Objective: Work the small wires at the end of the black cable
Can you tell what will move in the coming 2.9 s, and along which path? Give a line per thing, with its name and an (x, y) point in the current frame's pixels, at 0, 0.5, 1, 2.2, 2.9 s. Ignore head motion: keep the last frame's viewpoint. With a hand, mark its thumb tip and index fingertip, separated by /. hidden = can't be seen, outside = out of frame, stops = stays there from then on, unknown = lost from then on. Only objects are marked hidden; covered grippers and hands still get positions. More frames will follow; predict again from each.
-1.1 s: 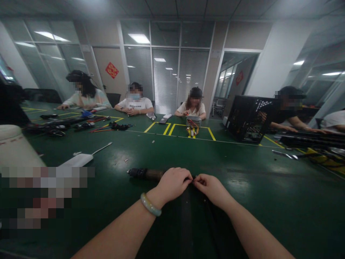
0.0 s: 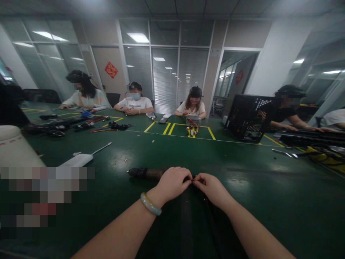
black cable with small wires: (209, 209) (209, 209) (209, 209) (215, 224) (214, 226)
right hand: (195, 183)/(194, 185) (195, 183)/(194, 186) (195, 183)/(195, 186) (193, 182)/(194, 175) (192, 179)/(190, 178)

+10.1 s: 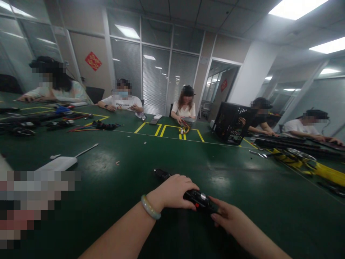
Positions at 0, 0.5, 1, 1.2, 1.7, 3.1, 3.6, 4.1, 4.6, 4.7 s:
black electric screwdriver: (184, 190) (183, 189) (175, 180) (165, 175) (164, 175) (163, 173) (163, 175) (159, 176) stops
black cable with small wires: (229, 222) (237, 233) (240, 241) (226, 218) (213, 214) (205, 200) (205, 204) (205, 205) (204, 209) (204, 208)
left hand: (198, 212)/(200, 191) (198, 211)/(201, 191) (190, 196)/(191, 179) (184, 187)/(185, 172) (183, 187)/(183, 171) (181, 180)/(185, 171) (189, 182)/(190, 178) (184, 183)/(186, 180) (186, 185)/(188, 182) (187, 184)/(189, 183)

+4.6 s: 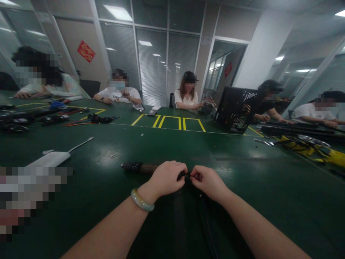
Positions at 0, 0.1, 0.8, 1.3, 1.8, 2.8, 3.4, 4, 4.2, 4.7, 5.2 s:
left hand: (183, 177)/(186, 175) (184, 177)/(186, 175) (188, 179)/(187, 179) (187, 180)/(187, 178) (187, 180)/(187, 178) (187, 179)/(187, 178) (188, 176)/(187, 175) (107, 148)/(85, 145) (106, 149)/(85, 146) (188, 178)/(189, 170) (187, 180)/(187, 178)

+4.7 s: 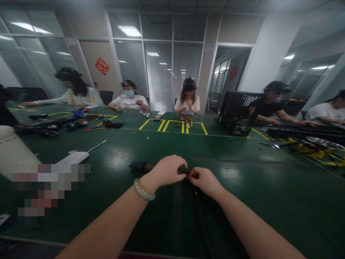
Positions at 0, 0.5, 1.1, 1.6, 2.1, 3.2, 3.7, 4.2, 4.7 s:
black cable with small wires: (198, 201) (198, 201) (196, 198) (197, 199) (197, 199) (198, 198) (197, 197) (196, 196) (197, 194)
left hand: (185, 175)/(186, 169) (185, 178)/(185, 176) stops

